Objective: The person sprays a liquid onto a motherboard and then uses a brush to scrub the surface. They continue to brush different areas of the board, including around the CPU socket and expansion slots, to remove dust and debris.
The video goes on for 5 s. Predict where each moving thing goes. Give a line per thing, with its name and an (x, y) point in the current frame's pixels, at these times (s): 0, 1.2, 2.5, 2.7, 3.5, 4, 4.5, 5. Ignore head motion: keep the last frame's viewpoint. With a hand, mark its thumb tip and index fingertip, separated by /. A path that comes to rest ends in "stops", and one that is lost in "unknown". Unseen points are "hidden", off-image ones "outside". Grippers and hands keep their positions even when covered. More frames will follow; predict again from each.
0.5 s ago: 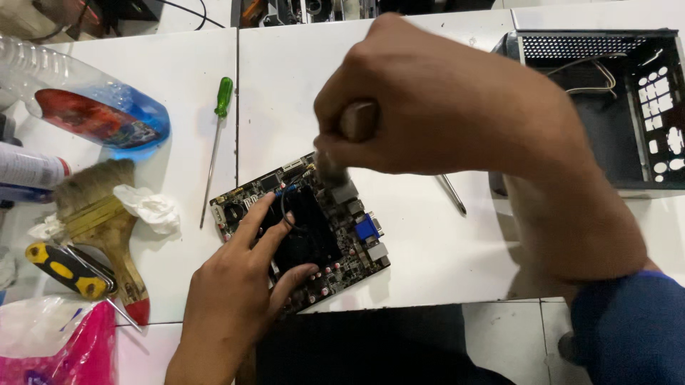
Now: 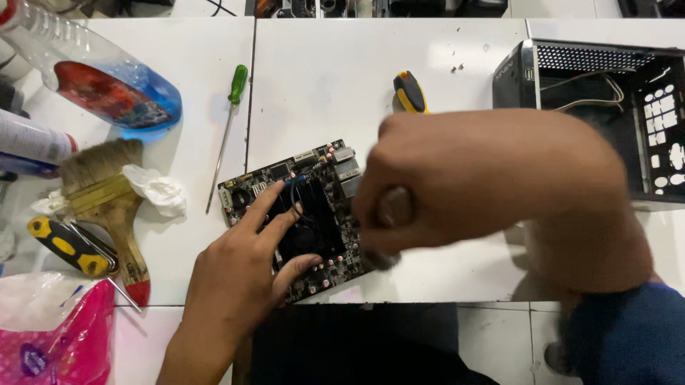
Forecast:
small wooden-handled paintbrush: (387, 227) (409, 254) (373, 188) (359, 172) (381, 271) (353, 167) (343, 116) (351, 209)
left hand: (316, 260)/(297, 212) (322, 263)/(306, 215) stops
right hand: (369, 240)/(387, 245) (385, 210)/(425, 257) (353, 153)/(378, 199) (331, 134)/(364, 182) (357, 245)/(392, 291) (331, 128)/(368, 173) (311, 60)/(350, 111) (327, 172)/(362, 213)

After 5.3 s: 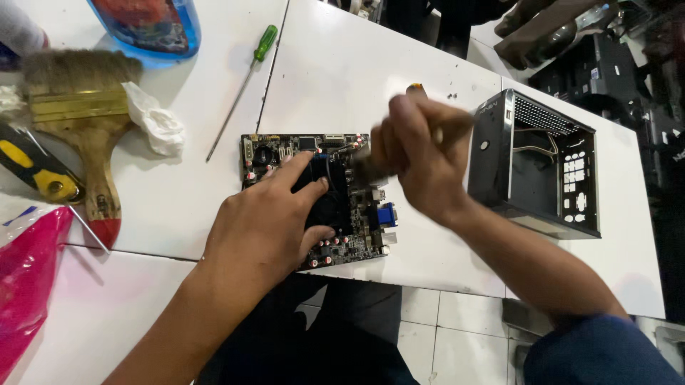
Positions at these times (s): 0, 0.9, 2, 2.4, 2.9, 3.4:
small wooden-handled paintbrush: (405, 148) (488, 238) (438, 172) (432, 173) (497, 146) (413, 197)
right hand: (396, 114)/(403, 160) (477, 229)/(493, 260) (435, 165)/(457, 189) (403, 175)/(432, 194) (457, 148)/(474, 179) (378, 168)/(402, 202)

